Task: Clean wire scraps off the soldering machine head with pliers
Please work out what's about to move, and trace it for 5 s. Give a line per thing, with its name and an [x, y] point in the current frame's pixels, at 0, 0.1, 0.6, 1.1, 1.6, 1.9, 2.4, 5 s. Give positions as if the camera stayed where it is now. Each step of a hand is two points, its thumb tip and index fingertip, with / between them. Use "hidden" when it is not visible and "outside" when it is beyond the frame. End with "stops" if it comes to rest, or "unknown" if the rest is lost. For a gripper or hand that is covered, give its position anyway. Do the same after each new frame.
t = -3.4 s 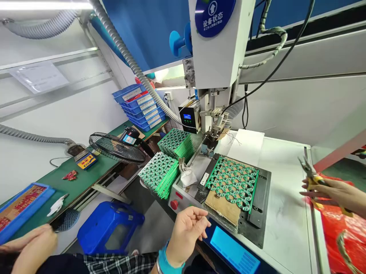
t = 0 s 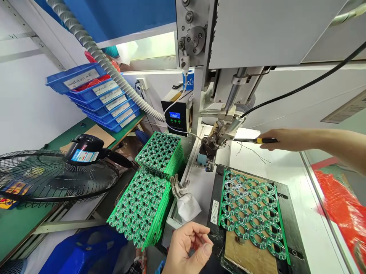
yellow and black needle-nose pliers: [257, 141] [257, 140] [256, 140] [257, 138] [257, 139] [257, 139] [255, 139] [250, 165]
left hand: [210, 244]/[209, 232] [209, 243]/[209, 232] [211, 245]/[210, 233] [212, 247]/[212, 235] [212, 250]/[211, 237] stops
right hand: [258, 146]/[261, 148] [257, 145]/[259, 147] [253, 145]/[257, 145] [256, 143]/[262, 142] [255, 145]/[267, 145] [255, 145]/[264, 145] [253, 146]/[263, 144] [249, 162]/[255, 160]

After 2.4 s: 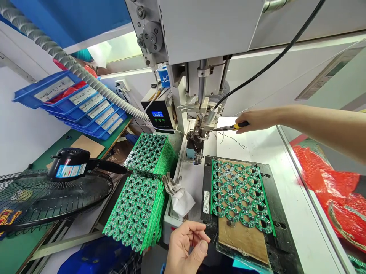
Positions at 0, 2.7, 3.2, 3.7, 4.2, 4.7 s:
yellow and black needle-nose pliers: [236, 126] [236, 151] [252, 136] [233, 140] stops
thin wire scrap: [230, 138] hidden [220, 132] [216, 136] [216, 138] [224, 144]
right hand: [235, 133]/[244, 130] [234, 149]/[240, 146] [248, 142]/[255, 147] [234, 144]/[235, 148] [232, 142]/[237, 147] [231, 142]/[237, 145]

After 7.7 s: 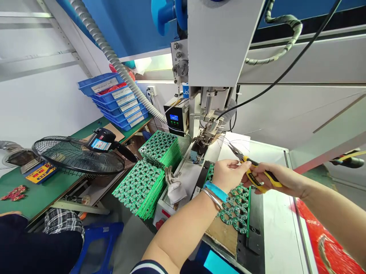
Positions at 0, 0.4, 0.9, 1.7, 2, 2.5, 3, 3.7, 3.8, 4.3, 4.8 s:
yellow and black needle-nose pliers: [246, 161] [229, 159] [230, 155] [234, 153] [235, 152] [233, 152] stops
left hand: [252, 162]/[247, 168] [229, 166]/[227, 165] [228, 175]/[226, 173] [234, 181]/[227, 176] [238, 183]/[230, 178] [238, 181]/[230, 175] [244, 177]/[236, 173] [245, 179]/[237, 173] [244, 179]/[237, 173] [243, 180]/[234, 173] [239, 182]/[231, 175]
right hand: [251, 171]/[245, 175] [237, 164]/[216, 164] [241, 161]/[217, 160] [241, 154]/[224, 162] [241, 154]/[225, 159] [240, 155]/[225, 160] [240, 153]/[225, 159] [241, 152]/[229, 164] [241, 152]/[228, 165] [241, 152]/[232, 159] [236, 157]/[241, 160]

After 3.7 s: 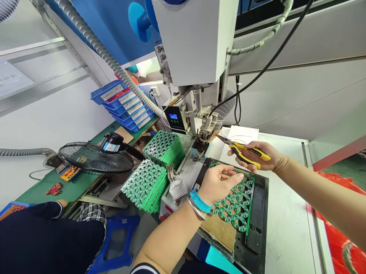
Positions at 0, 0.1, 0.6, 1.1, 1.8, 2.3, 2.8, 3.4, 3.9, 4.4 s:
yellow and black needle-nose pliers: [236, 147] [235, 147] [236, 147] [233, 145] [237, 140] [234, 151] [227, 162] [226, 154] stops
left hand: [243, 176]/[237, 170] [242, 176]/[237, 169] [241, 177]/[233, 170] [236, 179]/[230, 172] [242, 177]/[236, 170] [229, 185]/[225, 177] [231, 191]/[228, 182] [214, 197]/[214, 185] [218, 199]/[216, 188] [223, 200]/[219, 187]
right hand: [242, 147]/[230, 160] [243, 147]/[228, 162] [241, 147]/[233, 155] [237, 153]/[242, 156] [247, 147]/[248, 142] [237, 160]/[234, 158] [232, 171]/[223, 172] [228, 159]/[216, 157] [228, 156]/[219, 153] [229, 156]/[219, 154]

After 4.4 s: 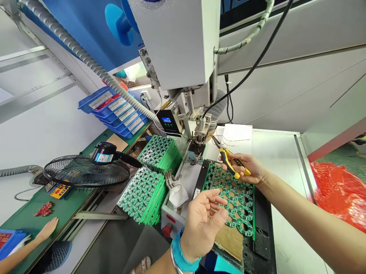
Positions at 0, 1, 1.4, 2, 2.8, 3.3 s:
left hand: [226, 209]/[220, 192] [229, 213]/[224, 193] [232, 216]/[226, 196] [237, 219]/[229, 198] [243, 223]/[232, 199] [239, 221]/[230, 198]

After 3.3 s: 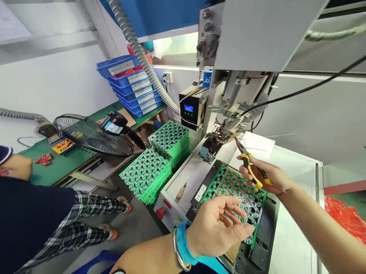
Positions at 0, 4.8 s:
yellow and black needle-nose pliers: [246, 158] [253, 135]
left hand: [261, 230]/[243, 203] [216, 130]/[215, 129]
right hand: [247, 158]/[238, 158] [234, 140]/[240, 138]

